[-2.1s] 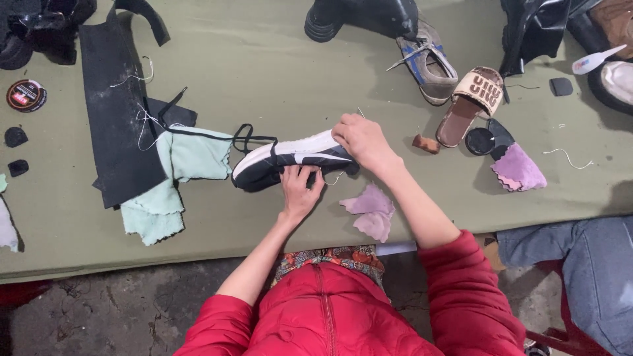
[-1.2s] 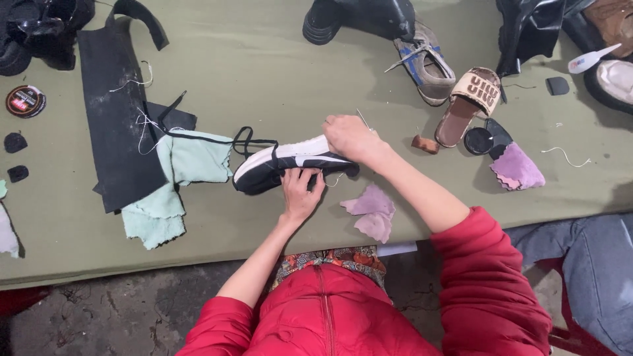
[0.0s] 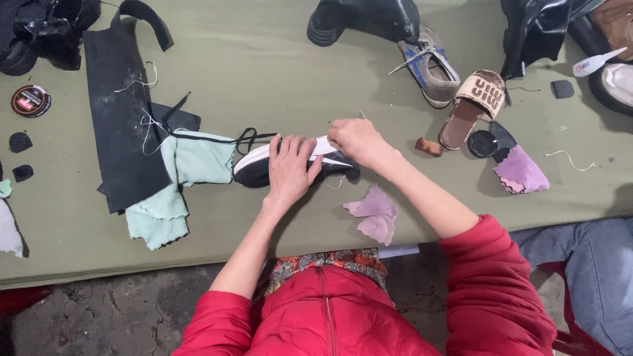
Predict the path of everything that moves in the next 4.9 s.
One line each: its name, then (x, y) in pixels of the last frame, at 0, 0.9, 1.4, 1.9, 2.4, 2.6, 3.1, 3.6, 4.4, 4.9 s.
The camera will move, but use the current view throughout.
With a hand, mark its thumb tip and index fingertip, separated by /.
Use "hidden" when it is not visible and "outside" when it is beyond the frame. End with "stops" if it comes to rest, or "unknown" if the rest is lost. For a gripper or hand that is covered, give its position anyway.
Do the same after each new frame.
short white thread: (337, 183) (337, 183) (338, 178) (335, 150) (332, 118) (324, 105) (273, 130) (292, 142) stops
left hand: (321, 157)/(314, 143) (320, 153)/(313, 141) (321, 154)/(314, 142) (320, 151)/(313, 140) (320, 153)/(313, 140) (320, 152)/(312, 140) (323, 152)/(312, 148) (316, 145)/(310, 149) (313, 150)/(307, 153) (307, 149)/(303, 154)
right hand: (331, 144)/(339, 144) (332, 141)/(335, 139) (336, 139)/(333, 127) (333, 142)/(335, 141) (331, 115)/(330, 117) (329, 110)/(327, 112) (297, 141)/(296, 140) (329, 169)/(329, 131) (324, 169)/(337, 142) (323, 169)/(328, 149)

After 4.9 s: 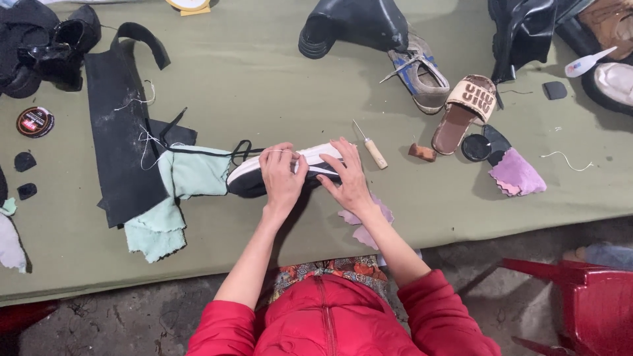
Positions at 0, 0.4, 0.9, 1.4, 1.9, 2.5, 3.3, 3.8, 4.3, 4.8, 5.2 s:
short white thread: (286, 151) (253, 134) (274, 149) (275, 149) (276, 149) hidden hidden hidden hidden hidden hidden
left hand: (300, 157)/(296, 161) (299, 154)/(300, 142) (314, 159)/(313, 160) (317, 157)/(316, 157) (316, 157)/(312, 157) (317, 153)/(313, 153) (309, 162)/(309, 164) (307, 184)/(315, 158) (312, 177)/(316, 156) (313, 175)/(317, 154) (313, 178)/(319, 159)
right hand: (317, 175)/(320, 156) (317, 175)/(321, 157) (316, 177)/(331, 148) (316, 177)/(329, 148) (316, 177)/(329, 147) (316, 176)/(329, 147) (316, 176)/(329, 147) (325, 176)/(332, 143) (327, 171)/(329, 144) (327, 170)/(324, 150) (366, 154)/(369, 139)

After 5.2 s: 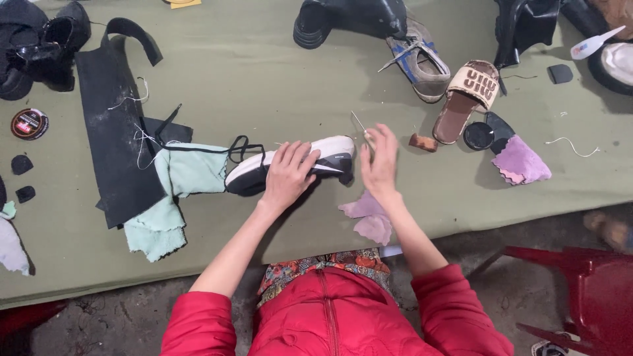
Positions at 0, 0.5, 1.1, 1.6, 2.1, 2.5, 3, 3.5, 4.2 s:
black sneaker with white sole: (290, 166) (284, 143) (279, 140) (289, 151) (299, 158) (295, 156) (303, 154) (298, 150) (297, 151)
awl with wooden handle: (368, 136) (370, 137) (332, 114) (361, 135) (372, 152) stops
left hand: (312, 173)/(317, 153) (302, 133)/(303, 122) (296, 123)/(296, 119) (296, 137)/(293, 125) (310, 140)/(305, 128) (306, 139)/(300, 128) (315, 141)/(314, 126) (313, 137)/(312, 124) (312, 137)/(313, 124)
right hand: (366, 146)/(368, 131) (368, 145)/(375, 136) (337, 130)/(337, 118) (365, 141)/(360, 129) (320, 137)/(324, 136) (321, 134)/(325, 135) (340, 146)/(333, 139) (322, 142)/(328, 141) (335, 150)/(336, 139)

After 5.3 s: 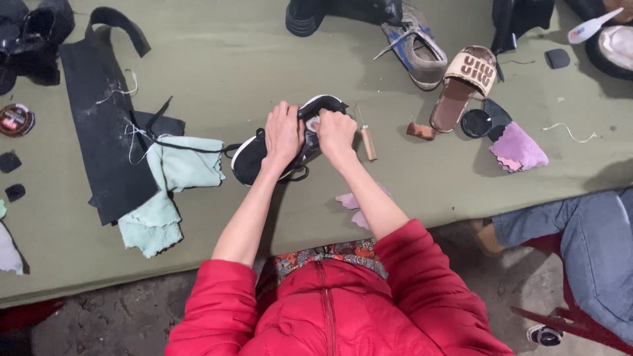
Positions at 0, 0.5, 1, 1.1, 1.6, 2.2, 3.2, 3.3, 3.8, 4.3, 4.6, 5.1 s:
black sneaker with white sole: (289, 140) (295, 135) (293, 135) (293, 134) (297, 134) (298, 137) (308, 140) (309, 140) (288, 122) (296, 144) stops
left hand: (301, 122)/(298, 114) (311, 113)/(309, 107) (308, 114)/(303, 108) (309, 113)/(304, 108) (316, 114)/(311, 109) (314, 119)/(311, 111) (324, 122)/(327, 114) (325, 122)/(327, 115) (305, 110)/(309, 99) (315, 140)/(320, 127) stops
right hand: (317, 124)/(323, 119) (332, 119)/(335, 112) (331, 112)/(332, 113) (331, 116)/(332, 117) (327, 120)/(334, 114) (333, 121)/(335, 120) (342, 131)/(351, 126) (341, 132)/(349, 129) (325, 125)/(326, 123) (332, 150)/(333, 158) stops

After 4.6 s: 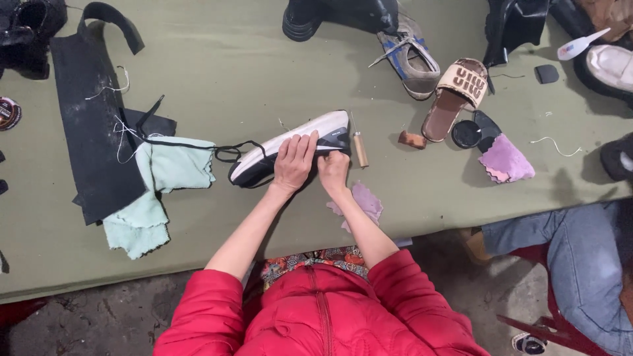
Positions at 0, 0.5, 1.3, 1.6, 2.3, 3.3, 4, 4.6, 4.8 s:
black sneaker with white sole: (291, 149) (292, 148) (282, 126) (275, 114) stops
awl with wooden handle: (359, 145) (359, 145) (359, 145) (359, 136) (303, 77) (286, 77) (294, 66) (297, 63) (295, 71)
left hand: (310, 147)/(316, 134) (312, 145)/(317, 133) (299, 115)/(304, 105) (292, 100)/(292, 91) stops
right hand: (325, 157)/(326, 165) (326, 155)/(327, 161) (350, 145)/(346, 139) (353, 145)/(365, 129) (328, 116)/(321, 103) (310, 102)/(308, 99) (310, 110)/(311, 104) (306, 109)/(310, 103) (302, 111)/(305, 105)

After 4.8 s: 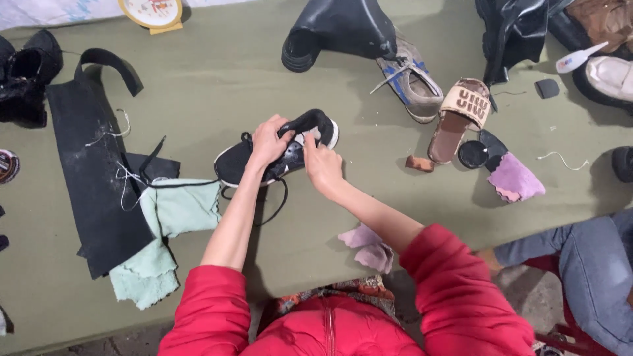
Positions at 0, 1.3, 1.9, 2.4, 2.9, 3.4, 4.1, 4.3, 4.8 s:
black sneaker with white sole: (277, 149) (292, 183) (294, 182) (294, 183) (296, 183) (295, 182) (294, 181) (281, 159) (278, 153)
awl with wooden handle: (308, 139) hidden hidden hidden hidden hidden hidden (317, 154) (311, 142)
left hand: (293, 133)/(293, 129) (310, 171)/(308, 166) (315, 188)/(313, 167) (314, 189)/(316, 171) (316, 181)/(315, 170) (316, 179)/(316, 167) (312, 171)/(314, 161) (299, 141)/(297, 132) (293, 134)/(291, 128)
right hand: (306, 149)/(309, 142) (327, 188)/(334, 170) (329, 189)/(336, 169) (328, 189)/(335, 170) (328, 189)/(336, 169) (328, 188)/(337, 168) (327, 185)/(332, 168) (316, 161)/(316, 145) (308, 141)/(309, 138)

